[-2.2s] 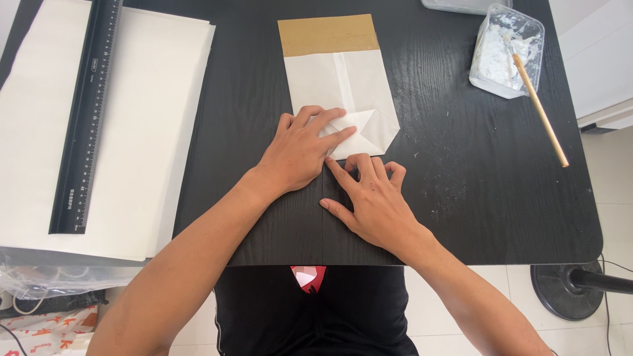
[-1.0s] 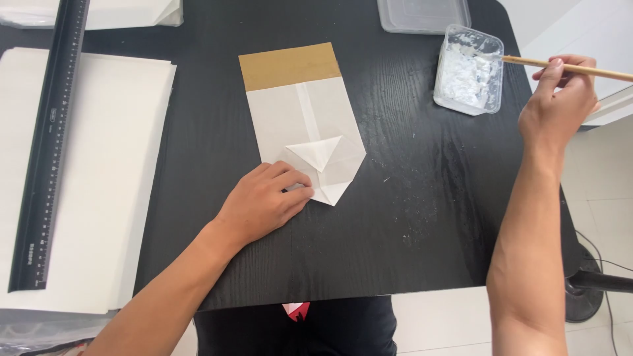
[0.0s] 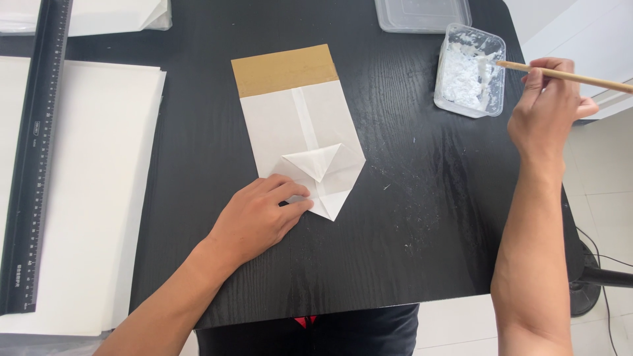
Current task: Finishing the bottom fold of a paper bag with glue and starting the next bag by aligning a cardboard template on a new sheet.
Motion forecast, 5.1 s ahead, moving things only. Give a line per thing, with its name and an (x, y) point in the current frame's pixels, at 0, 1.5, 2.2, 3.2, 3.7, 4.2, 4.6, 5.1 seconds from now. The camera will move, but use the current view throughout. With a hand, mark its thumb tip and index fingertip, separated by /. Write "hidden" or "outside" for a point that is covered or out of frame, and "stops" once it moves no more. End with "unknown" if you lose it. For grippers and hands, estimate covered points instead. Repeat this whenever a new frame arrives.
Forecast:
wooden-handled glue brush: (560, 75) (463, 227) (457, 234) (465, 241) (461, 255) (460, 259) (467, 257) (470, 235)
left hand: (302, 209)/(305, 208) (304, 209)/(304, 214) (306, 211)/(307, 212) (318, 224)/(323, 214) stops
right hand: (546, 74)/(533, 70) (460, 216)/(454, 213) (452, 225)/(446, 220) (449, 228)/(448, 222) (442, 240)/(440, 237) (439, 244)/(438, 242) (441, 237)/(441, 236) (446, 219)/(448, 212)

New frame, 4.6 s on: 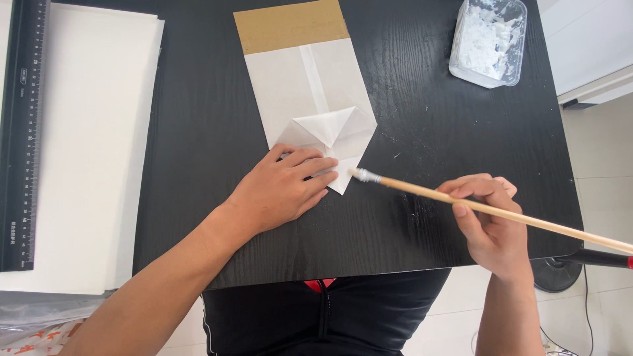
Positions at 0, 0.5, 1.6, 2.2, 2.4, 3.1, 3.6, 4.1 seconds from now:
wooden-handled glue brush: (494, 212) (502, 188) (481, 251) (470, 266) (479, 272) (492, 186) (489, 214) (490, 221)
right hand: (453, 203)/(452, 201) (461, 184)/(463, 176) (415, 204)/(417, 207) (401, 212)/(401, 217) (400, 218)/(399, 224) (435, 173)/(432, 175) (425, 189)/(425, 195) (420, 192)/(420, 197)

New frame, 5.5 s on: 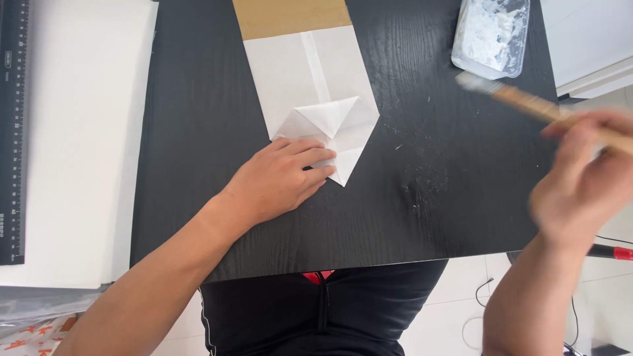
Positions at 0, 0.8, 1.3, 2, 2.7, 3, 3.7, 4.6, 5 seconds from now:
wooden-handled glue brush: (564, 117) (562, 49) (568, 45) outside outside outside outside (474, 175) (470, 181)
left hand: (323, 178)/(326, 174) (310, 171)/(303, 172) (310, 171)/(303, 172) (308, 170)/(301, 172) (308, 169)/(301, 171) (307, 168)/(300, 172) (305, 169)/(299, 171) (300, 166)/(295, 171) (298, 170)/(297, 171)
right hand: (582, 125)/(569, 125) (538, 49)/(533, 46) (534, 46)/(528, 43) outside/(552, 10) outside outside outside (413, 165)/(414, 168) (404, 166)/(403, 170)

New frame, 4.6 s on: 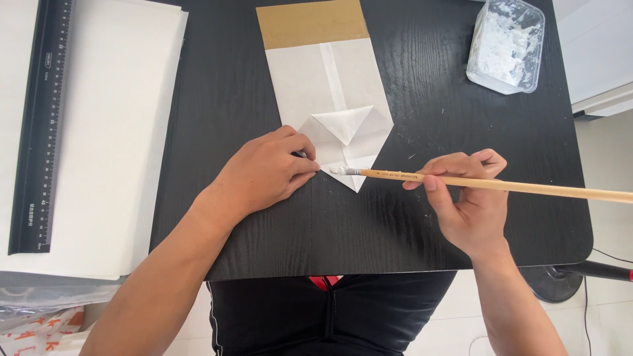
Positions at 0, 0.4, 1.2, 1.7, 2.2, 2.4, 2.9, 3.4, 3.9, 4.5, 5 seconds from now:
wooden-handled glue brush: (487, 184) (483, 190) (486, 213) (495, 228) (499, 131) (485, 105) (462, 100) (466, 104) (472, 128) (481, 166) (496, 215)
right hand: (425, 172)/(427, 175) (418, 173)/(416, 176) (429, 191)/(426, 199) (436, 203)/(432, 213) (443, 139)/(446, 135) (417, 124)/(418, 126) (396, 120)/(389, 126) (390, 130)/(384, 136) (393, 148)/(391, 151) (383, 171)/(384, 168) (419, 188)/(421, 200)

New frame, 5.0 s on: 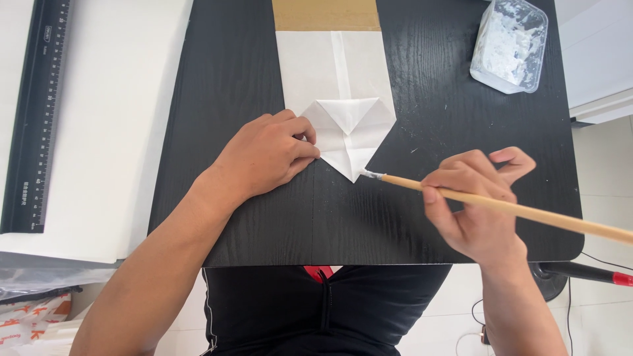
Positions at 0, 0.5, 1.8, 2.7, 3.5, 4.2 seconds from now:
wooden-handled glue brush: (502, 207) (498, 210) (497, 229) (494, 208) (488, 215) (501, 216)
right hand: (427, 179)/(428, 191) (415, 183)/(415, 192) (425, 190)/(424, 198) (410, 181)/(408, 179) (427, 183)/(426, 188) (442, 191)/(439, 196)

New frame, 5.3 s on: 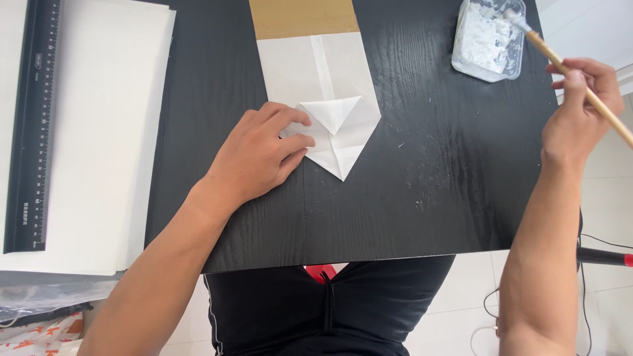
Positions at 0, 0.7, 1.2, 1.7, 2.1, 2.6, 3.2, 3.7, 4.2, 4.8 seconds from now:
wooden-handled glue brush: (577, 83) (526, 95) stops
white paper bag with brown cardboard insert: (315, 82) (318, 83) (319, 84) (319, 85) (317, 85) (313, 79) (309, 74) (312, 73) (313, 70) (318, 67)
left hand: (301, 145)/(305, 149) (292, 138)/(318, 121) (304, 136)/(318, 125) (308, 135)/(319, 123) (308, 135)/(318, 123) (307, 132)/(318, 123) (319, 149)/(322, 104) (324, 163)/(328, 117) (341, 182)/(343, 134) (324, 166)/(311, 138)
right hand: (571, 74)/(561, 65) (578, 115)/(593, 80) (387, 164)/(358, 157) (366, 165)/(341, 161) (345, 181)/(351, 174) (350, 162)/(350, 161) (333, 119)/(336, 119) (329, 116)/(330, 92) (329, 118)/(331, 81) (327, 115)/(332, 85)

